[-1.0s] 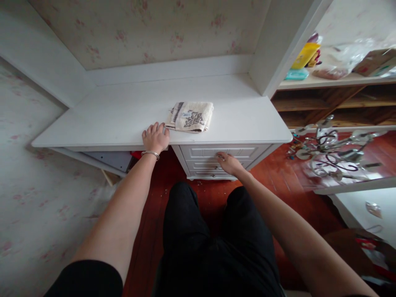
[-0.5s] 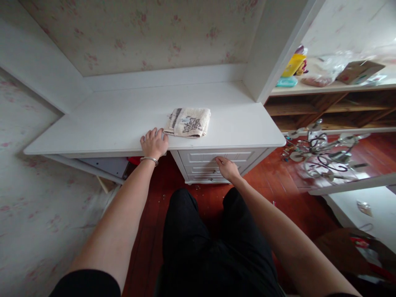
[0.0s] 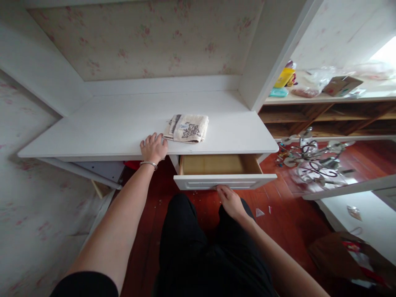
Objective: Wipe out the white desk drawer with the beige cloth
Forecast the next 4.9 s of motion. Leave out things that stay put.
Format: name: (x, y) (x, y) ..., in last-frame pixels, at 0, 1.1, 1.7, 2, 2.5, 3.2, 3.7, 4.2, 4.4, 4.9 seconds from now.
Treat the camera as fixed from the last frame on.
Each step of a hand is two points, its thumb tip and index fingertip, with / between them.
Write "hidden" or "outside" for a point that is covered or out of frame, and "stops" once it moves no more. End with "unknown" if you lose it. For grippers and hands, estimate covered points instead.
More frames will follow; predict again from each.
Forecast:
beige patterned cloth: (187, 128) (189, 131) (189, 142) (214, 161) (234, 176) (210, 176) (202, 180) (204, 213) (208, 213) (246, 213)
white-fronted wooden drawer: (222, 171) (227, 203) stops
left hand: (165, 139)/(163, 134) (203, 150)/(197, 132) (196, 157)/(203, 142) (223, 173)/(237, 161) (257, 194)/(252, 175) (221, 187)/(220, 171) (208, 193)/(210, 179) (199, 233)/(213, 215) (209, 221)/(217, 216) (254, 226)/(254, 211)
right hand: (219, 189)/(214, 189) (233, 263)/(224, 263) (233, 265)/(225, 262) (232, 263)/(225, 267) (232, 262)/(226, 269) (231, 259)/(228, 271) (231, 260)/(225, 265) (231, 260)/(228, 270) (230, 260)/(225, 265) (231, 259)/(227, 268)

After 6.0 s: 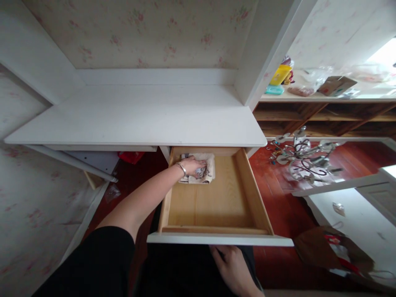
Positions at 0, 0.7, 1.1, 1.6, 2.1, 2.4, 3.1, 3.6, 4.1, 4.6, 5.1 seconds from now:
beige patterned cloth: (197, 168) (191, 196) (196, 205) (231, 202) (227, 175) (225, 171) (192, 176) (193, 207) (232, 206) (226, 172) (213, 169)
left hand: (197, 178)/(206, 167) (184, 213)/(200, 197) (189, 219)/(207, 207) (231, 215)/(243, 200) (231, 189)/(236, 171) (229, 186)/(234, 167) (187, 193)/(201, 173) (185, 224)/(206, 208) (228, 221)/(243, 208) (226, 181)/(236, 171) (211, 180)/(221, 170)

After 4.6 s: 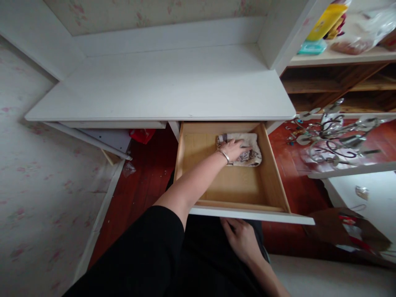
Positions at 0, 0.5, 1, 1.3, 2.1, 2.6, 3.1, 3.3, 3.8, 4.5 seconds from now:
beige patterned cloth: (240, 149) (226, 147) (203, 147) (204, 163) (224, 181) (242, 165) (234, 147) (211, 145) (202, 150) (213, 180)
left hand: (240, 159)/(252, 149) (223, 158)/(234, 147) (199, 159)/(210, 146) (199, 177)/(211, 162) (225, 190)/(234, 184) (244, 176)/(253, 170) (238, 159)/(244, 151) (211, 157)/(219, 148) (198, 160)/(207, 153) (212, 187)/(214, 187)

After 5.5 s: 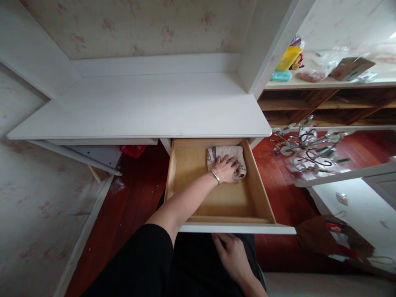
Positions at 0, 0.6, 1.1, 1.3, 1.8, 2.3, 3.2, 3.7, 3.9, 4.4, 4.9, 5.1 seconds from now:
beige patterned cloth: (227, 163) (216, 158) (188, 160) (190, 157) (227, 153) (245, 170) (224, 214) (173, 187) (178, 169) (198, 168) (187, 161) (192, 162)
left hand: (239, 181)/(240, 163) (220, 161)/(226, 158) (188, 158)/(183, 153) (191, 154)/(186, 150) (231, 157)/(227, 150) (246, 178)/(247, 172) (212, 214)/(220, 216) (182, 188)/(181, 192) (181, 168)/(181, 171) (193, 171)/(199, 164) (191, 158)/(185, 153) (191, 158)/(189, 157)

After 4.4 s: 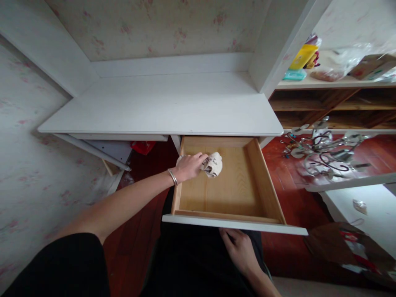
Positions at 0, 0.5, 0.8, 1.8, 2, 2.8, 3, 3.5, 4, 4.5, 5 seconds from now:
beige patterned cloth: (207, 164) (196, 156) (201, 158) (196, 158) (200, 151) (260, 157) (264, 183) (220, 206) (188, 164) (194, 158) (195, 166)
left hand: (202, 167)/(208, 160) (200, 154)/(194, 149) (201, 154)/(198, 153) (196, 155)/(195, 153) (203, 148)/(202, 146) (256, 173)/(263, 165) (253, 196)/(267, 191) (210, 206)/(214, 205) (191, 163)/(191, 164) (192, 161)/(196, 162) (196, 159)/(195, 156)

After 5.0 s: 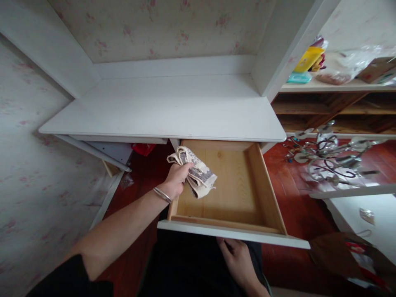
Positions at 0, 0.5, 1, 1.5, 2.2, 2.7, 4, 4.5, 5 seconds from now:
beige patterned cloth: (193, 172) (211, 157) (252, 161) (262, 217) (182, 193) (189, 166) (205, 155) (231, 154) (257, 160)
left hand: (194, 164)/(193, 161) (211, 152)/(210, 151) (256, 167)/(254, 161) (249, 223)/(256, 223) (182, 189)/(182, 194) (186, 168)/(188, 170) (208, 152)/(208, 152) (238, 159)/(237, 160) (250, 174)/(257, 167)

